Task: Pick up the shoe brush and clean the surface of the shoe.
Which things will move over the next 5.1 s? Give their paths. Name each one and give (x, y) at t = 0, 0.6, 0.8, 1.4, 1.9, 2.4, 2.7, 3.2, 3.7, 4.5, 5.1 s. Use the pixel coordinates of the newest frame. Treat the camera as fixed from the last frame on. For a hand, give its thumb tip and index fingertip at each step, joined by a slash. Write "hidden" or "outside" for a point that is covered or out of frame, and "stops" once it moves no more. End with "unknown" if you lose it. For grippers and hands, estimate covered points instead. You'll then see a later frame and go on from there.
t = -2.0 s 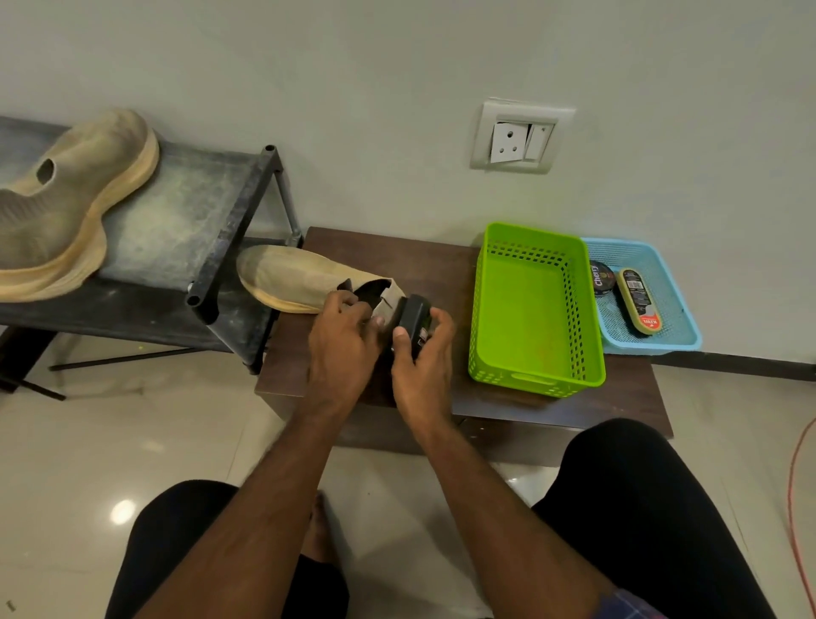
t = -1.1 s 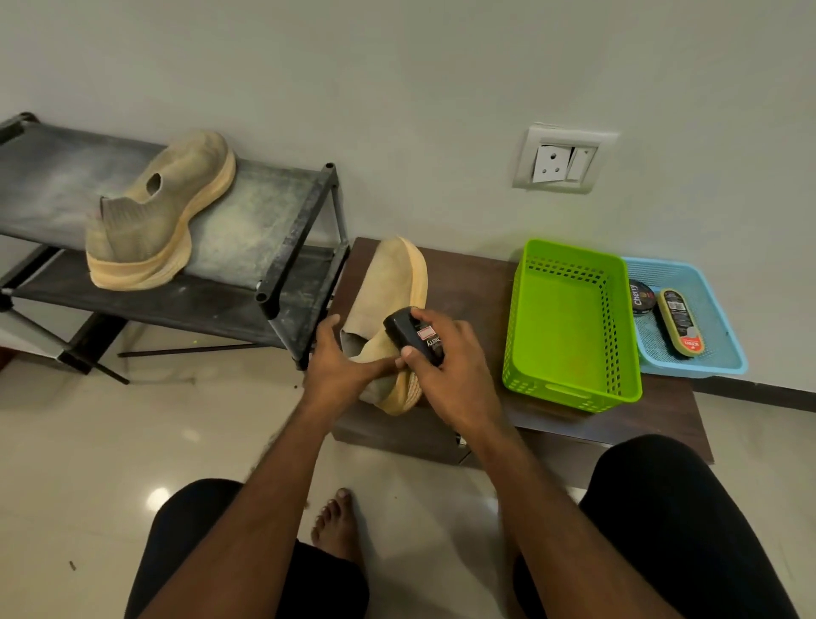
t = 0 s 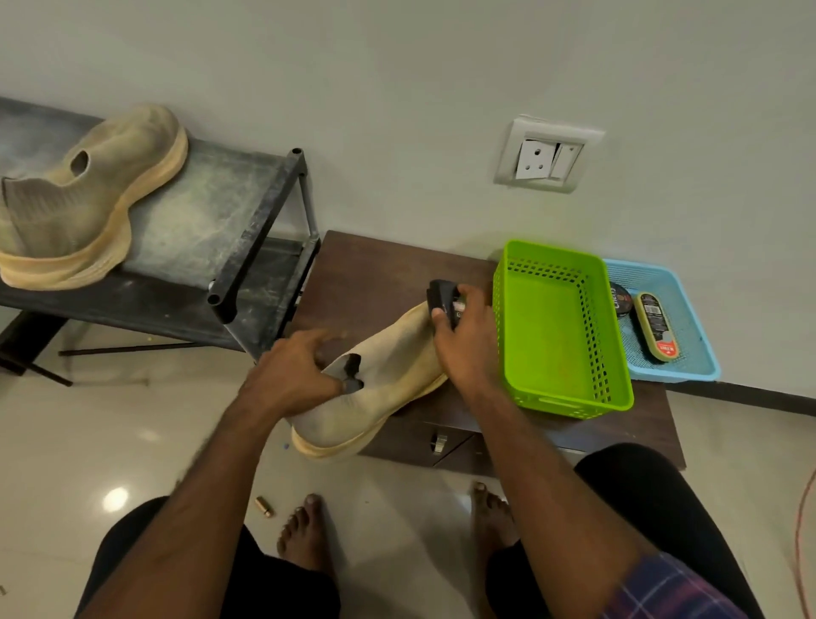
beige slip-on shoe: (379, 380) (377, 394) (374, 400) (376, 401) (388, 367) (418, 324) (456, 325) (458, 318) stops
beige slip-on shoe: (87, 202) (87, 202) (87, 202) (87, 202) (87, 202) (87, 202) (87, 202) (87, 202) (121, 180) (365, 255) (371, 272)
black shoe brush: (445, 301) (435, 285) (393, 293) (395, 357) (413, 375) (470, 294) (493, 300) (377, 275) (171, 213) (447, 243) (364, 324)
left hand: (360, 383)/(348, 334) (353, 352)/(341, 359) (352, 348)/(344, 360) (358, 342)/(353, 352) (357, 330)/(356, 345) (422, 342)/(410, 329) (442, 334)/(449, 313) (317, 273)/(310, 274) (101, 259)/(17, 170) (361, 300)/(326, 302) (338, 336)/(339, 366)
right hand: (436, 312)/(458, 291) (431, 298)/(443, 271) (391, 314)/(403, 278) (396, 373)/(398, 337) (410, 387)/(406, 360) (460, 304)/(479, 282) (483, 309)/(505, 287) (366, 293)/(393, 259) (162, 239)/(192, 190) (430, 249)/(469, 236) (355, 337)/(376, 303)

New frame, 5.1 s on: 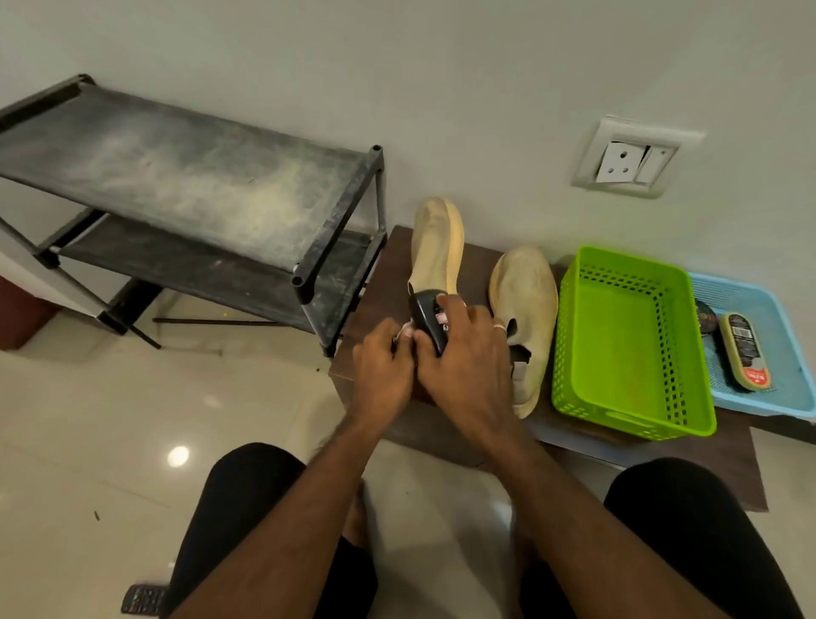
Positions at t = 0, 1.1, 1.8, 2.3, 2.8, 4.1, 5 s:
beige slip-on shoe: (435, 268) (419, 306) (415, 325) (422, 332) (423, 338) (418, 362) (424, 361)
black shoe brush: (430, 316) (437, 277) (416, 314) (439, 277) (442, 281) (406, 272) (422, 331)
left hand: (403, 326)/(403, 355) (391, 354)/(400, 352) (396, 318)/(396, 338) (408, 325)/(407, 337) (425, 330)/(411, 325) (384, 353)/(381, 338) (379, 349)/(383, 341)
right hand: (421, 328)/(443, 298) (431, 285)/(448, 264) (409, 331)/(429, 296) (433, 292)/(450, 263) (434, 295)/(451, 268) (412, 292)/(409, 264) (440, 344)/(410, 323)

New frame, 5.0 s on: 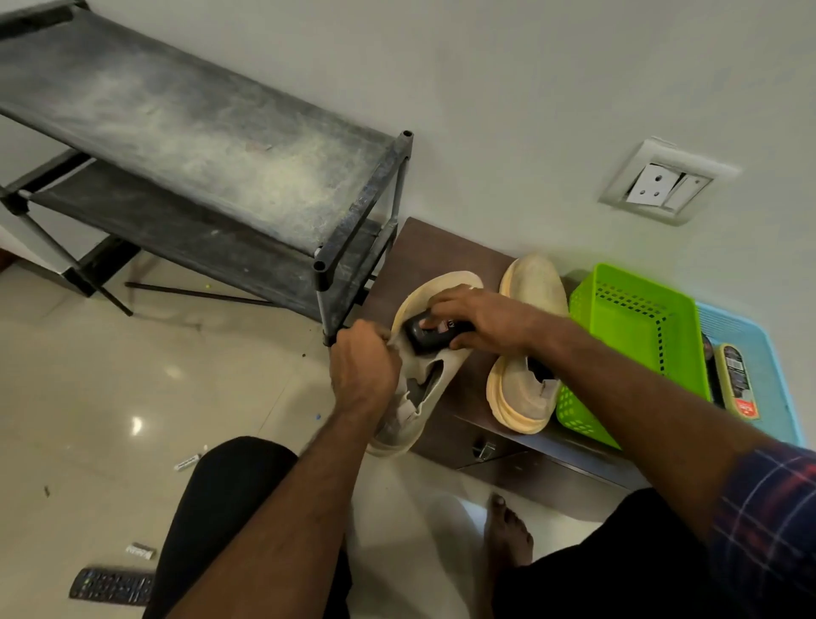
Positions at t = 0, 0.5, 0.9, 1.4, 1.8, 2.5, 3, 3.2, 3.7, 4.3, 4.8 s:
beige slip-on shoe: (425, 360) (421, 362) (422, 363) (432, 349) (421, 342) (422, 346) (422, 348) (421, 346) (426, 342) (421, 354) (432, 307)
black shoe brush: (435, 332) (432, 327) (427, 340) (492, 273) (462, 305) (473, 285) (466, 288) (448, 330) (454, 354) (431, 333) (409, 341)
left hand: (388, 346)/(392, 338) (389, 346)/(388, 336) (384, 344)/(389, 335) (450, 310)/(412, 318) (428, 338)/(417, 336) (425, 346)/(406, 339) (422, 341)/(405, 336) (417, 339)/(405, 337) (416, 332)/(409, 336) (417, 396)/(392, 406) (398, 360)/(376, 350)
right hand: (452, 347)/(423, 322) (452, 342)/(421, 317) (449, 349)/(418, 327) (480, 280)/(503, 261) (455, 324)/(470, 295) (472, 305)/(480, 276) (461, 309)/(474, 283) (440, 346)/(458, 320) (438, 368)/(463, 352) (429, 347)/(437, 301) (416, 364)/(405, 324)

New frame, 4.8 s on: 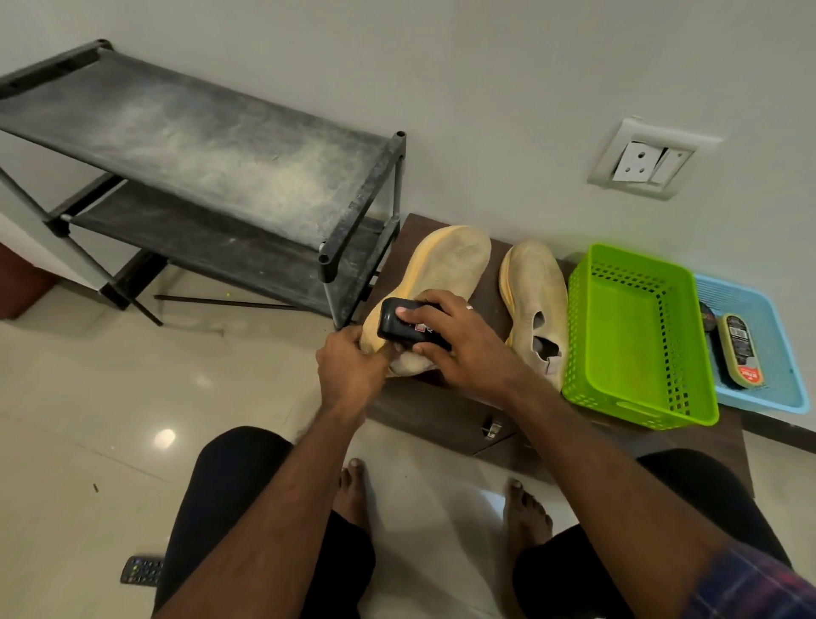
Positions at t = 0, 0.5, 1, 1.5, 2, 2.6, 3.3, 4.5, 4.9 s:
beige slip-on shoe: (431, 291) (434, 278) (413, 299) (417, 296) (418, 303) (425, 275) (423, 265) (428, 265) (437, 263)
black shoe brush: (411, 323) (402, 290) (428, 267) (440, 232) (443, 242) (424, 284) (412, 292) (428, 295) (437, 319)
left hand: (401, 341)/(382, 335) (406, 336)/(384, 339) (404, 332)/(376, 337) (408, 332)/(380, 338) (404, 330)/(380, 333) (418, 325)/(394, 318) (403, 317)/(395, 308) (388, 304)/(392, 311) (416, 296)/(400, 311)
right hand: (418, 344)/(405, 307) (393, 304)/(418, 261) (431, 288)/(443, 237) (436, 253)/(451, 214) (443, 268)/(452, 218) (441, 310)/(419, 264) (398, 313)/(406, 262) (408, 284)/(453, 279) (424, 345)/(441, 279)

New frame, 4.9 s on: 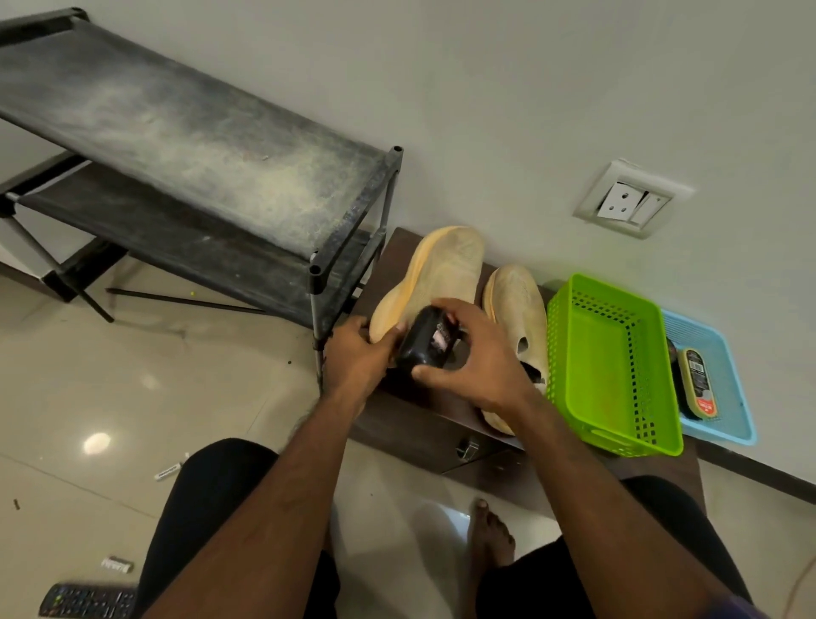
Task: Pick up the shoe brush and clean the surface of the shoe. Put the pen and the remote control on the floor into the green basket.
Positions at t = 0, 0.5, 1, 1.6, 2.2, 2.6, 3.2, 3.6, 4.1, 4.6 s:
beige slip-on shoe: (431, 283) (407, 294) (412, 290) (413, 297) (412, 301) (423, 308) (439, 327) (446, 317) stops
black shoe brush: (428, 341) (465, 293) (419, 346) (429, 347) (441, 322) (478, 311) (565, 316) (779, 384) (712, 386) (700, 405)
light blue plastic basket: (705, 376) (705, 376) (705, 376) (705, 376) (705, 376) (705, 376) (705, 376) (705, 376) (705, 376) (743, 392)
left hand: (406, 315)/(388, 328) (388, 323)/(381, 337) (391, 322)/(382, 348) (393, 332)/(381, 350) (393, 339)/(386, 351) (401, 345)/(386, 361) (439, 346)/(408, 346) (643, 353)/(617, 342) (642, 365)/(622, 358) (633, 347)/(619, 346)
right hand: (415, 367)/(434, 300) (439, 322)/(485, 259) (398, 389)/(414, 306) (409, 389)/(427, 306) (418, 362)/(441, 287) (452, 340)/(473, 282) (526, 347)/(549, 288) (722, 398)/(747, 352) (684, 420)/(679, 353) (698, 357)/(681, 319)

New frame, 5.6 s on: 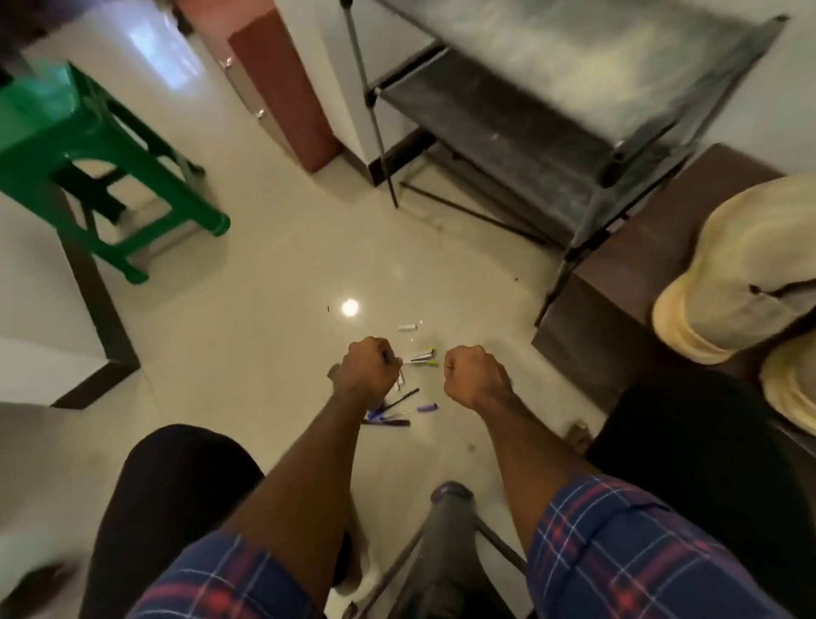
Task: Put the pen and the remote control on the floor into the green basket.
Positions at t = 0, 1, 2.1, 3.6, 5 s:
black pen with green tip: (386, 422) (385, 427) (382, 431) outside hidden
blue and black pens: (395, 405) (394, 404) (399, 401) outside outside
left hand: (399, 363)/(394, 370) (379, 419)/(376, 434) (374, 418)/(375, 425) outside (553, 291)/(544, 306)
right hand: (459, 375)/(449, 371) (423, 409)/(412, 409) (426, 399)/(416, 395) outside (611, 303)/(611, 308)

